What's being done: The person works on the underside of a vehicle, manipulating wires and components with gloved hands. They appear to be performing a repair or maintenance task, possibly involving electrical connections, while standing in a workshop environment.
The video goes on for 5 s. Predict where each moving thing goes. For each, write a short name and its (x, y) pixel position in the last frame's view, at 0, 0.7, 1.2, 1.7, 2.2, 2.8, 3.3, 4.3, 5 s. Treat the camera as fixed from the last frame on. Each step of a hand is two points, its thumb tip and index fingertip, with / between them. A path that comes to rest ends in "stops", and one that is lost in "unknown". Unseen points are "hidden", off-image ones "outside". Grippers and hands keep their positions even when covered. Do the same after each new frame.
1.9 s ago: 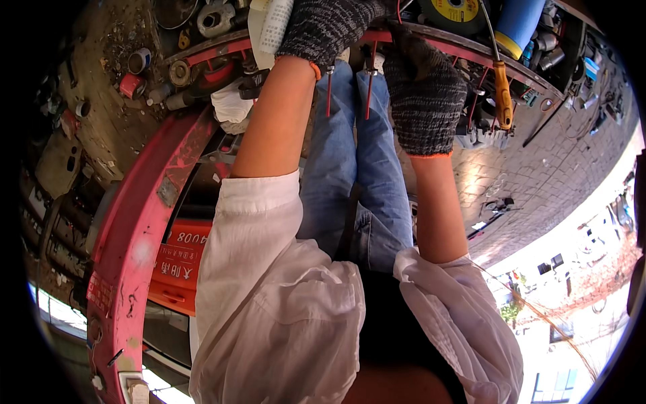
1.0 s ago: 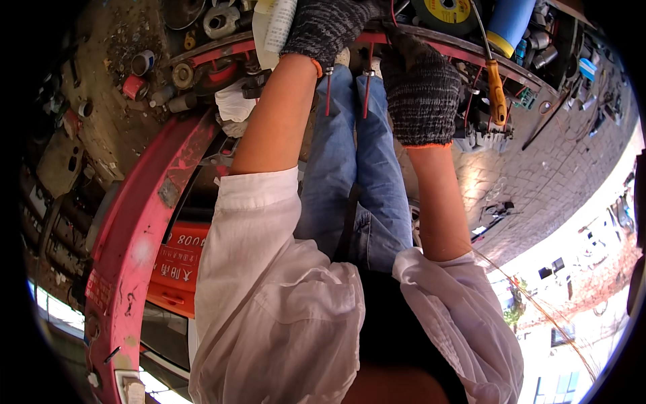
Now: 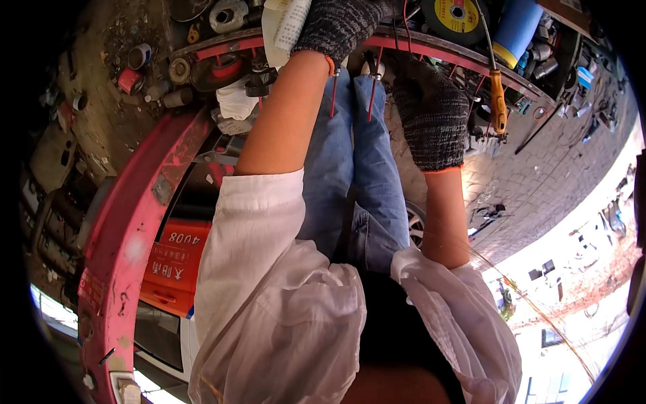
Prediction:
small metal component with red and black wires: (400, 14) (401, 12) (400, 13) (396, 13) (401, 13) (400, 13) (408, 14) stops
left hand: (391, 10)/outside (390, 10)/(388, 1) (389, 11)/(387, 1) (384, 11)/(384, 3) (387, 13)/(389, 4) (382, 16)/(384, 6) (400, 14)/(396, 4) (412, 20)/(405, 9) (409, 19)/(399, 7)
right hand: (398, 79)/(398, 59) (395, 55)/(404, 27) (391, 53)/(403, 26) (388, 51)/(394, 29) (391, 56)/(402, 34) (393, 58)/(399, 39) (414, 68)/(419, 46) stops

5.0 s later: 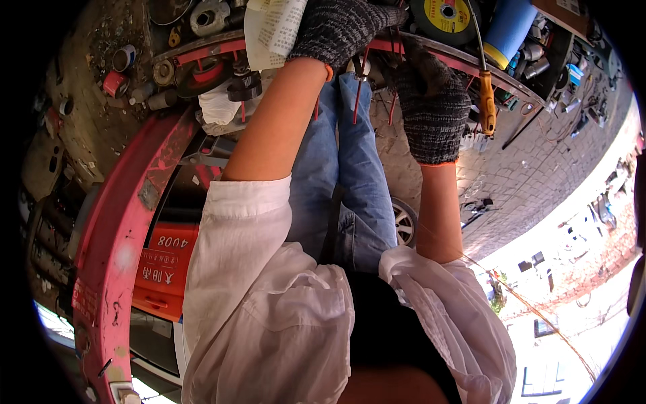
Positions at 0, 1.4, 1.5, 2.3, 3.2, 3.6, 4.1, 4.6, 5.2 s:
small metal component with red and black wires: (398, 18) (401, 12) (403, 13) (402, 11) (398, 1) (404, 4) stops
left hand: (397, 18)/(386, 6) (399, 6)/outside (401, 7)/outside (408, 12)/outside outside (410, 4)/outside stops
right hand: (400, 67)/(406, 42) (403, 46)/(404, 25) (404, 47)/(406, 25) (408, 64)/(410, 40) (411, 60)/(406, 33) (416, 71)/(417, 41) (412, 65)/(413, 33) (411, 63)/(413, 35) (411, 57)/(413, 32)

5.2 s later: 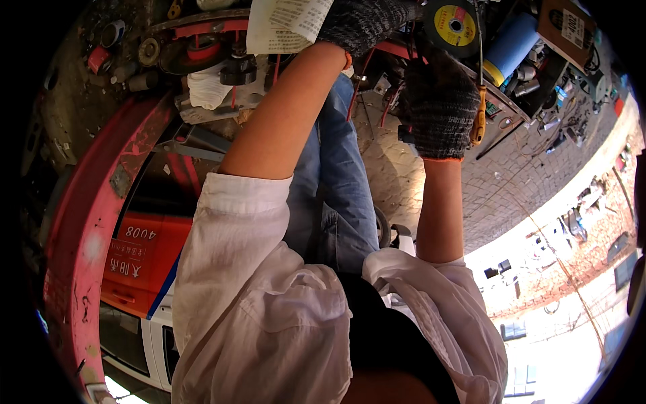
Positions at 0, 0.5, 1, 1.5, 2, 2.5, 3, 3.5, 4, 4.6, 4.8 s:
left hand: (420, 16)/outside (415, 25)/(412, 6) (418, 27)/(418, 8) (421, 28)/(418, 6) (423, 15)/outside (420, 10)/outside (423, 7)/outside (417, 12)/(416, 8) stops
right hand: (415, 63)/(421, 40) (410, 65)/(416, 39) (415, 67)/(417, 41) (414, 74)/(417, 46) (415, 64)/(421, 37) (418, 72)/(421, 47) (418, 85)/(420, 64) (425, 90)/(432, 64) (401, 61)/(409, 36) stops

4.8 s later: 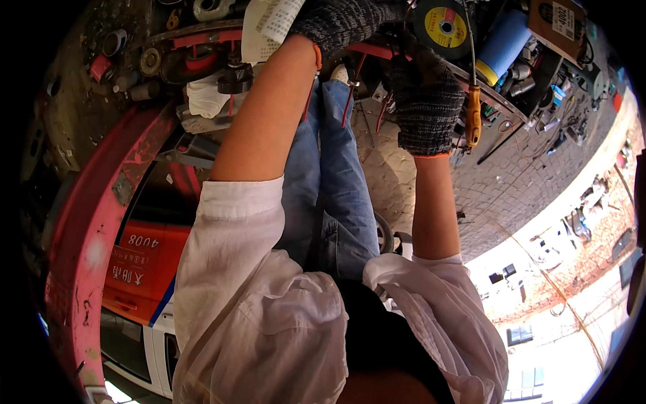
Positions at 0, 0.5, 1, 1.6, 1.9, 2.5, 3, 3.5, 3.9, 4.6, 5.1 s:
left hand: (404, 16)/(406, 15) (407, 13)/(406, 15) (405, 15)/(405, 14) (403, 15)/(403, 14) (408, 13)/(408, 17) (403, 16)/(402, 12) (413, 3)/(406, 4) (407, 3)/outside outside outside (399, 16)/outside
right hand: (391, 61)/(399, 39) (392, 61)/(400, 39) (393, 63)/(401, 39) (388, 60)/(395, 39) (394, 56)/(399, 34) (384, 61)/(397, 41) (384, 56)/(398, 37) (382, 62)/(395, 43) (377, 58)/(391, 38) (393, 91)/(402, 67) (395, 82)/(402, 56)

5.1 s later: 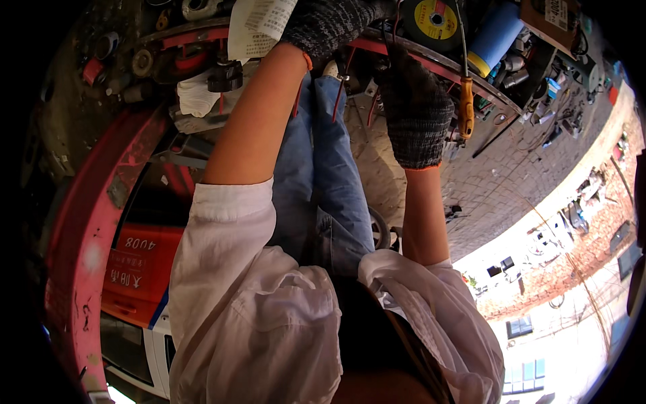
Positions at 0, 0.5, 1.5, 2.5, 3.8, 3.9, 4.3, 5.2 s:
right hand: (385, 75)/(391, 49) (376, 72)/(382, 45) (376, 59)/(381, 32) (373, 62)/(387, 35) (377, 63)/(387, 39) (381, 64)/(391, 41) (375, 66)/(380, 41) (373, 55)/(379, 31)

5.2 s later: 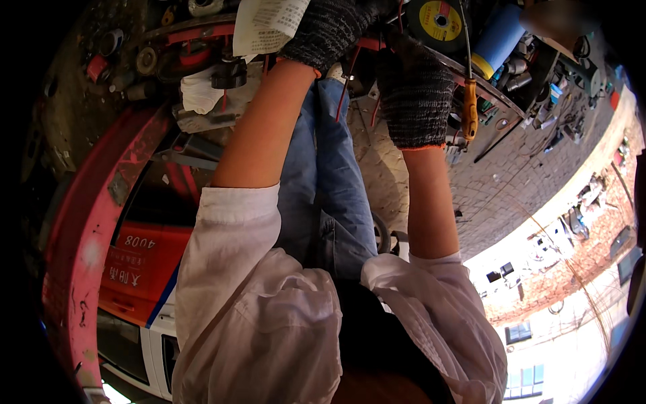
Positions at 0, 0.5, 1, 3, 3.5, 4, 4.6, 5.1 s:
left hand: (392, 6)/outside (401, 5)/outside outside outside (395, 3)/outside (395, 2)/outside (399, 1)/outside outside
right hand: (378, 55)/(384, 31) (382, 58)/(386, 35) (379, 60)/(386, 37) (379, 67)/(390, 41) (380, 56)/(389, 34) (381, 54)/(387, 29) (378, 57)/(386, 32) (380, 79)/(388, 53)

